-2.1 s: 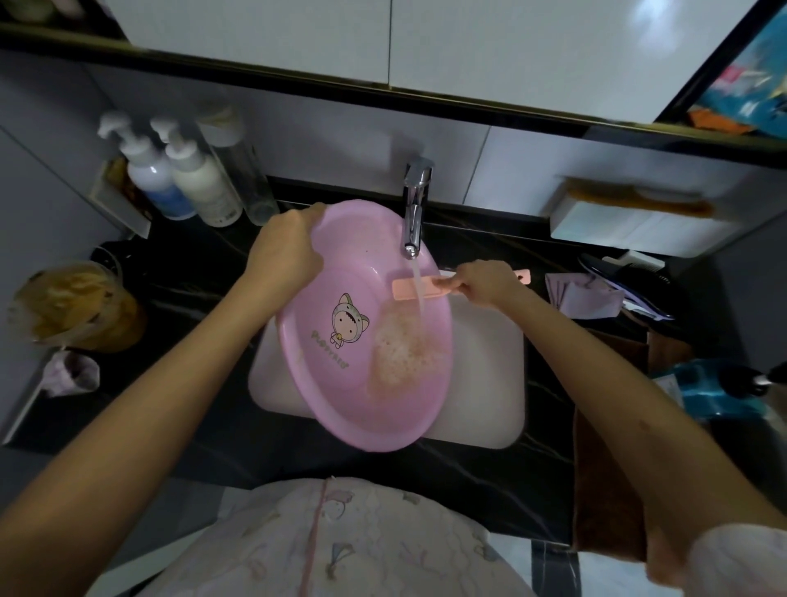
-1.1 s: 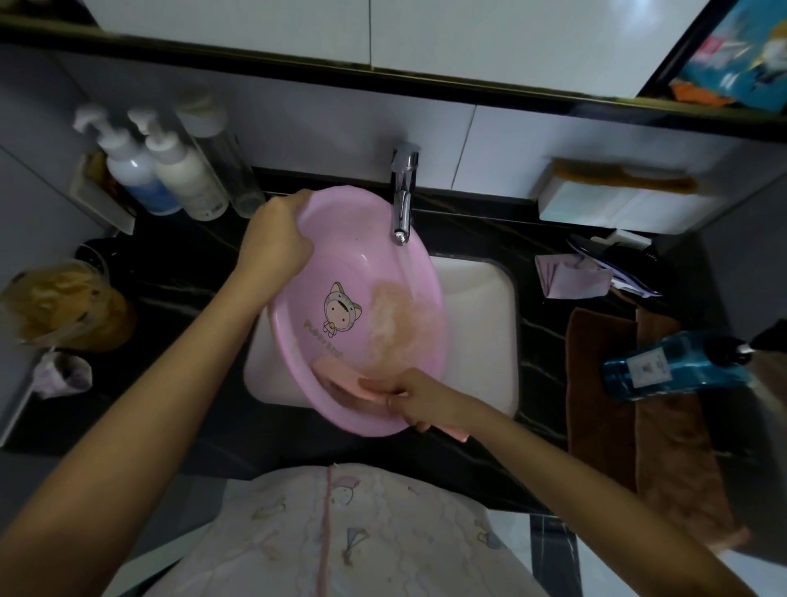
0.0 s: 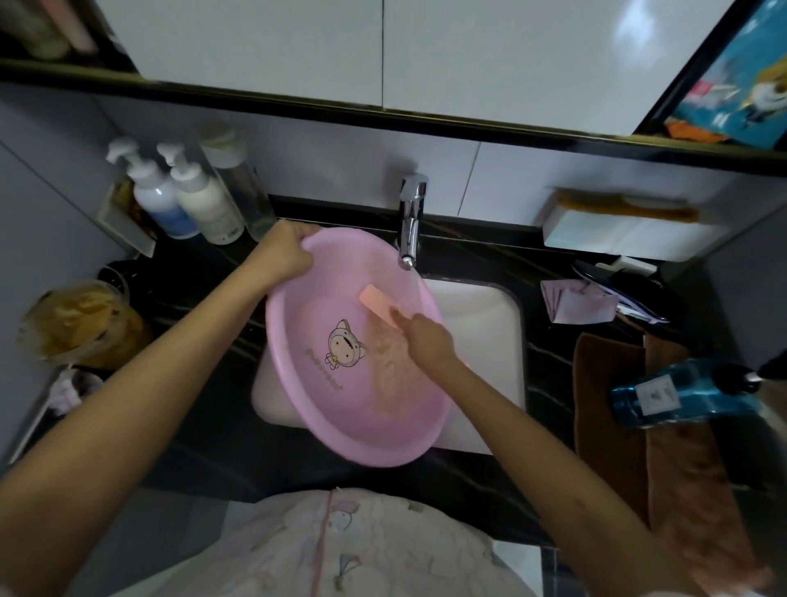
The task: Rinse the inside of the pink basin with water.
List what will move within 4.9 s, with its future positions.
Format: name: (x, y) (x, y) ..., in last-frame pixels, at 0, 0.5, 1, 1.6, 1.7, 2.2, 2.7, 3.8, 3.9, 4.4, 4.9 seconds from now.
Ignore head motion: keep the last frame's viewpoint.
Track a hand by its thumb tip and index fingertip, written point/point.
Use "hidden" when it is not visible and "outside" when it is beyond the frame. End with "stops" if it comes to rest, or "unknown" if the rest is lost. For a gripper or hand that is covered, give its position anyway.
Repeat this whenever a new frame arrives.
pink plastic basin: (359, 346) (367, 349) (365, 350) (366, 346) (367, 347) (361, 352) (365, 351) (343, 344) (342, 344) (350, 347) (428, 375)
peach scrubbing brush: (401, 322) (448, 354) (421, 283) (432, 346) (430, 331) (408, 278) (443, 341) (428, 345) (431, 366) (466, 397) (590, 330)
left hand: (296, 260)/(328, 233) (320, 252)/(358, 240) (334, 250)/(367, 247) (314, 277)/(317, 232) (317, 268)/(321, 236) (329, 244)/(345, 246) (339, 247)/(352, 243) (303, 251)/(323, 225) (301, 251)/(320, 223) (282, 264)/(301, 246) (333, 351)/(352, 339)
right hand: (413, 332)/(392, 302) (429, 353)/(442, 354) (430, 284)/(402, 271) (430, 346)/(417, 345) (430, 333)/(416, 332) (419, 277)/(401, 265) (432, 341)/(441, 346) (409, 344)/(429, 357) (423, 369)/(420, 370) (444, 396)/(448, 405) (558, 327)/(560, 325)

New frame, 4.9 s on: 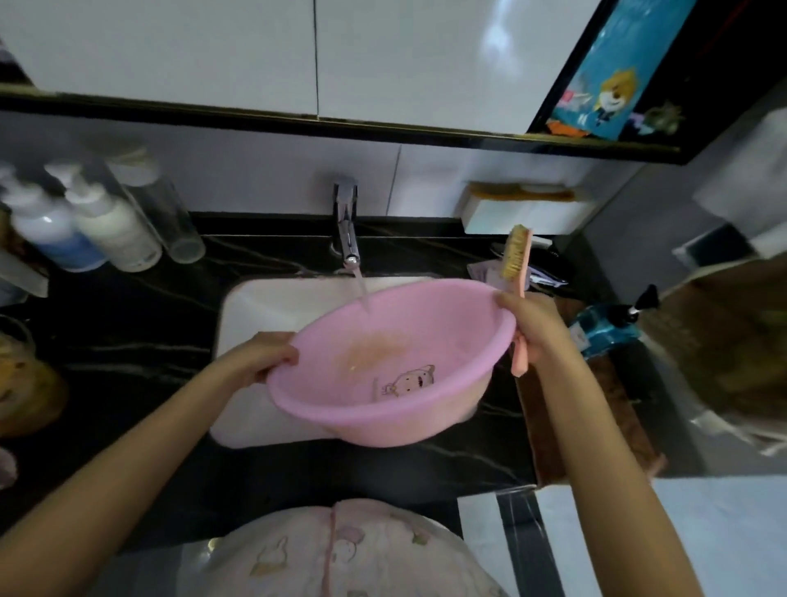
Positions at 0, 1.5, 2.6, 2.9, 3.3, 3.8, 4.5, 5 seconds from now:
pink plastic basin: (391, 362) (444, 294) (382, 342) (338, 334) (322, 340) stops
peach scrubbing brush: (519, 295) (504, 239) (480, 312) (426, 327) (388, 303) (388, 299) (393, 365) (361, 422)
left hand: (292, 360)/(308, 345) (388, 296)/(392, 303) (293, 327)/(297, 308) (239, 293)/(257, 282) (249, 271)/(254, 219) (250, 269)/(259, 218) (254, 267)/(265, 220) (260, 264)/(267, 220)
right hand: (495, 297)/(494, 296) (484, 275)/(499, 221) (485, 317)/(488, 324) (430, 331)/(430, 338) (389, 308)/(367, 284) (383, 304)/(373, 293) (393, 363)/(377, 351) (364, 424)/(325, 416)

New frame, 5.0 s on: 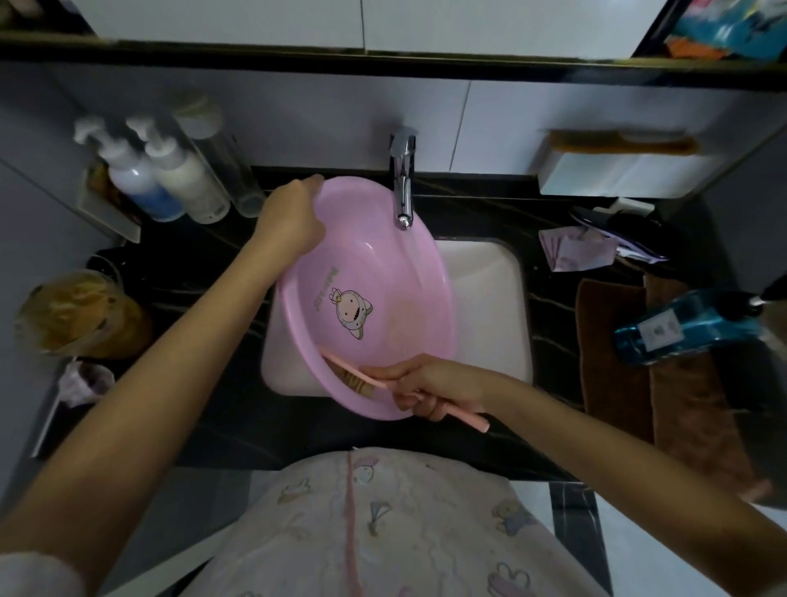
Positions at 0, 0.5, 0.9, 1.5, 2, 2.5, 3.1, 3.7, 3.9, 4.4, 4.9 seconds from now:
peach scrubbing brush: (396, 389) (445, 310) (460, 267) (406, 396) (439, 362) (428, 237) (452, 296) (377, 386) (343, 360) (410, 343) (340, 349)
left hand: (305, 220)/(314, 173) (301, 218)/(316, 170) (300, 219)/(318, 173) (296, 222)/(313, 189) (292, 228)/(312, 194) (295, 227)/(318, 187) (293, 236)/(316, 198) (295, 237)/(315, 210) (292, 237)/(313, 211) (287, 249)/(315, 220) (286, 246)/(309, 209)
right hand: (399, 392)/(360, 378) (440, 310)/(440, 309) (459, 269)/(436, 254) (394, 390)/(368, 384) (441, 367)/(424, 365) (435, 238)/(427, 241) (454, 301)/(440, 290) (365, 379)/(338, 370) (332, 350)/(310, 341) (404, 344)/(405, 344) (333, 345)/(319, 307)

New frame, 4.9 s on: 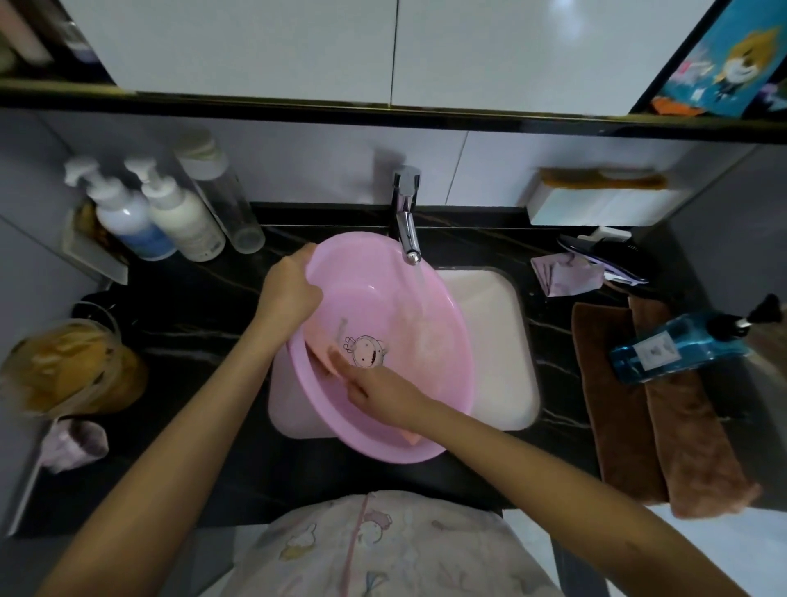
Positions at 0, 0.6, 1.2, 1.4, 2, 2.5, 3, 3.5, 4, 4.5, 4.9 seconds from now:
pink plastic basin: (381, 346) (381, 346) (376, 347) (376, 347) (339, 332) (349, 337) (374, 320) (367, 337) (374, 333) (364, 326) (370, 331)
peach scrubbing brush: (357, 388) (420, 411) (411, 366) (452, 402) (484, 378) (481, 376) (477, 395) (466, 355) (443, 331) (393, 412) (438, 322)
left hand: (301, 286)/(322, 248) (300, 288)/(322, 251) (296, 295)/(318, 258) (301, 298)/(320, 256) (342, 249)/(372, 202) (417, 287)/(438, 207) (298, 302)/(304, 237) (299, 353)/(275, 347) (292, 305)/(291, 292) (298, 312)/(297, 297) (300, 329)/(303, 318)
right hand: (350, 384)/(333, 345) (408, 427)/(424, 431) (409, 368)/(410, 336) (439, 403)/(433, 386) (472, 378)/(472, 375) (471, 374)/(468, 372) (465, 388)/(465, 383) (444, 372)/(457, 350) (442, 339)/(432, 307) (388, 403)/(372, 401) (433, 324)/(419, 314)

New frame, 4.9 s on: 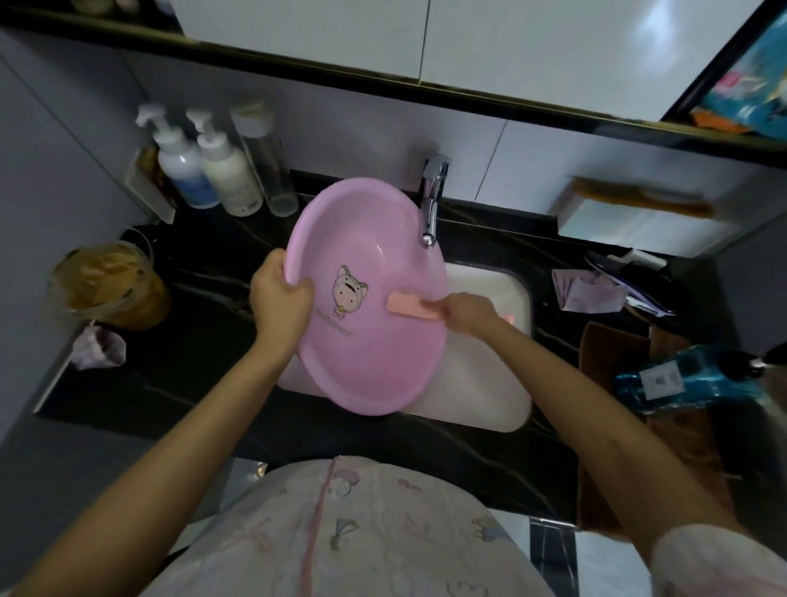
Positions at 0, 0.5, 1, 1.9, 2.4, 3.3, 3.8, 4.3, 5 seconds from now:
pink plastic basin: (366, 295) (379, 306) (376, 303) (364, 294) (371, 298) stops
peach scrubbing brush: (443, 311) (455, 347) (417, 400) (440, 317) (417, 379) (452, 299) (446, 332) (368, 386) (437, 349)
left hand: (302, 280)/(306, 269) (313, 312)/(313, 303) (312, 312)/(312, 308) (297, 245)/(305, 233) (298, 284)/(300, 280) (298, 286)/(301, 279) (299, 288)/(300, 281) (300, 286)/(301, 277) (302, 285)/(304, 285)
right hand: (436, 312)/(426, 301) (452, 352)/(440, 335) (416, 400)/(391, 392) (428, 312)/(439, 316) (415, 376)/(401, 365) (456, 302)/(442, 287) (444, 337)/(432, 316) (356, 374)/(342, 366) (425, 343)/(429, 337)

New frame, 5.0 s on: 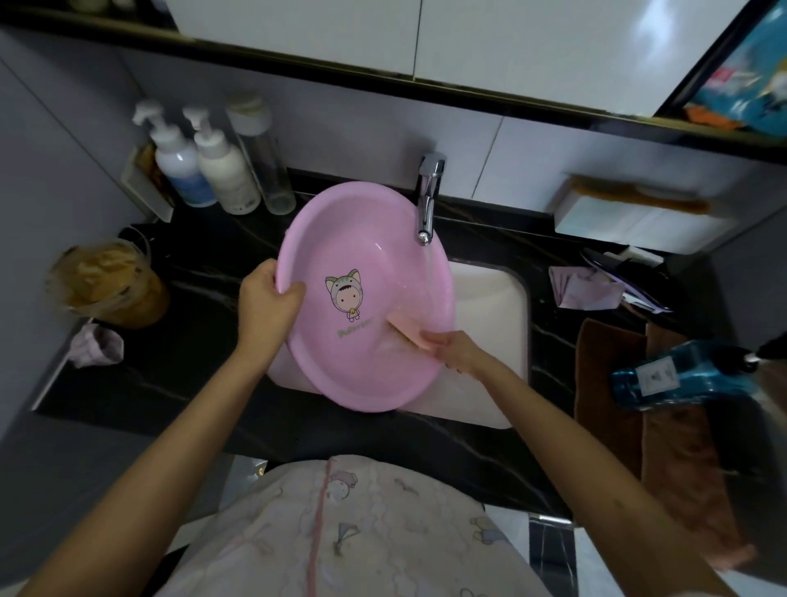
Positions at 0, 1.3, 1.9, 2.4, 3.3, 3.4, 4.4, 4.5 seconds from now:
pink plastic basin: (365, 297) (380, 305) (381, 305) (381, 305) (380, 311) (378, 312) (476, 313) (489, 319)
peach scrubbing brush: (434, 346) (417, 389) (426, 425) (422, 429) (498, 349) (489, 351) (574, 268) (587, 273)
left hand: (298, 282)/(300, 282) (310, 301)/(311, 299) (311, 303)/(313, 302) (313, 302)/(316, 298) (309, 309)/(311, 302) (309, 311)/(310, 301) (421, 340)/(412, 298) (430, 329)/(430, 297)
right hand: (422, 340)/(426, 334) (412, 387)/(405, 385) (405, 408)/(399, 409) (409, 418)/(392, 410) (481, 350)/(494, 355) (471, 347)/(476, 358) (529, 277)/(537, 278) (539, 283)/(546, 278)

